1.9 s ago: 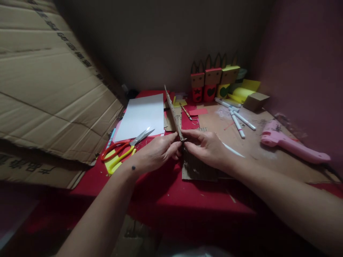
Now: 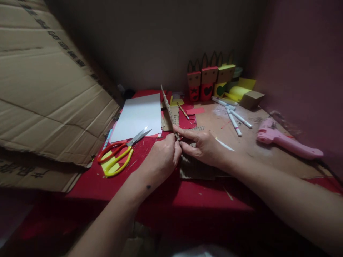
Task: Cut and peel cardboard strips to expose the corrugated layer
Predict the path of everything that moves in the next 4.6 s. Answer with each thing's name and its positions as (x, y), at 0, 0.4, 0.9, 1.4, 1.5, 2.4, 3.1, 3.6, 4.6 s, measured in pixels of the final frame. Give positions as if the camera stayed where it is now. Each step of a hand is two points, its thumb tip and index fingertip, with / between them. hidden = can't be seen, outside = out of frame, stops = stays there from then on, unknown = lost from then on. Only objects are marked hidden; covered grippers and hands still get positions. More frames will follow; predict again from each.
left hand: (177, 143)/(178, 149) (176, 144)/(178, 149) (177, 144)/(177, 148) (177, 143)/(176, 148) (176, 143)/(176, 149) (169, 142)/(171, 149) (162, 147)/(164, 150) (167, 144)/(167, 149) (166, 144)/(169, 151)
right hand: (182, 143)/(171, 127) (181, 143)/(172, 128) (182, 143)/(171, 128) (181, 143)/(171, 128) (181, 143)/(171, 128) (172, 140)/(176, 146) (170, 141)/(173, 146) (170, 141)/(173, 146) (172, 146)/(171, 149)

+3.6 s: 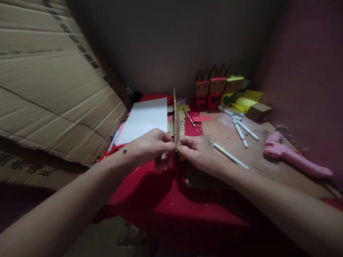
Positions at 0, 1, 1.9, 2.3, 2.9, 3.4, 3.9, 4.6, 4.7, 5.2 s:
printed cardboard strip: (176, 121) (174, 122) (174, 121) (174, 124) (182, 124) (182, 128) (176, 121) (170, 125) (171, 125) (168, 121)
left hand: (177, 151)/(177, 156) (175, 151)/(178, 159) (175, 158)/(179, 162) (173, 155)/(179, 161) (176, 153)/(173, 155) (177, 151)/(174, 153) (177, 154)/(179, 154) (182, 150)/(181, 151) (182, 150)/(182, 152) (181, 151)/(182, 144)
right hand: (179, 149)/(182, 154) (180, 153)/(179, 157) (177, 151)/(175, 157) (178, 151)/(179, 155) (180, 150)/(181, 152) (183, 148)/(184, 152) (183, 150)/(185, 152) (186, 149)/(189, 142) (186, 149)/(186, 138) (185, 154)/(178, 137)

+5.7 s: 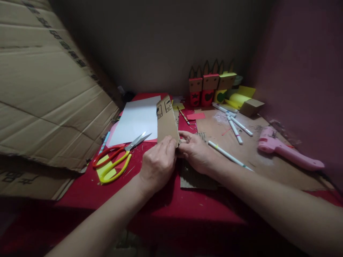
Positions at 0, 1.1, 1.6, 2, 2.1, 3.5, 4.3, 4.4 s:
printed cardboard strip: (167, 124) (178, 124) (173, 118) (182, 125) (181, 125) (180, 127) (176, 121) (176, 122)
right hand: (176, 152)/(170, 135) (178, 152)/(174, 138) (177, 153)/(171, 136) (183, 150)/(177, 137) (183, 150)/(177, 137) (180, 150)/(180, 139) (183, 151)/(180, 134) (183, 152)/(178, 134)

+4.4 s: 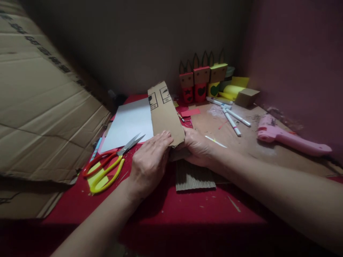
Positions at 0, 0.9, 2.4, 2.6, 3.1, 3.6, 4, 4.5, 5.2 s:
printed cardboard strip: (165, 118) (159, 121) (164, 126) (163, 125) (161, 125) (166, 125) (163, 123) (166, 124) (167, 123)
left hand: (167, 149)/(174, 139) (172, 155)/(179, 137) (169, 145)/(178, 135) (168, 142)/(176, 134) (167, 141)/(172, 137) (166, 144)/(176, 133) (166, 140)/(173, 131) (168, 141)/(176, 131) (165, 140)/(173, 134)
right hand: (176, 151)/(169, 131) (177, 151)/(168, 133) (174, 148)/(168, 138) (174, 150)/(167, 137) (170, 150)/(165, 138) (170, 144)/(165, 132) (174, 150)/(169, 138) (173, 146)/(165, 134) (173, 150)/(165, 140)

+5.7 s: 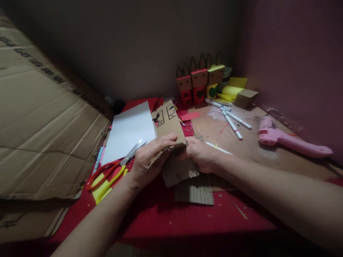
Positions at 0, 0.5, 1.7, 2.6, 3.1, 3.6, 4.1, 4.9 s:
printed cardboard strip: (169, 133) (170, 136) (168, 145) (172, 109) (166, 71) (150, 74) (153, 91) (153, 69)
left hand: (170, 152)/(178, 145) (170, 156)/(176, 147) (162, 156)/(173, 143) (193, 157)/(178, 136) (178, 148)/(174, 120) (173, 144)/(175, 134) (166, 145)/(170, 137) (173, 140)/(171, 120)
right hand: (177, 162)/(166, 149) (174, 163)/(164, 149) (167, 160)/(160, 151) (173, 154)/(166, 151) (173, 148)/(163, 118) (178, 149)/(168, 118) (179, 148)/(161, 126) (179, 146)/(162, 118)

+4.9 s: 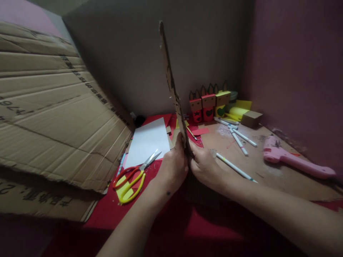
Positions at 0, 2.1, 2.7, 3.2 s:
printed cardboard strip: (175, 100) (158, 99) (163, 102) (140, 109)
left hand: (186, 150)/(185, 134) (181, 139)/(185, 134) (176, 139)/(181, 131) (178, 141)/(184, 138)
right hand: (191, 156)/(179, 133) (187, 141)/(178, 125) (186, 138)/(173, 125) (186, 135)/(178, 116)

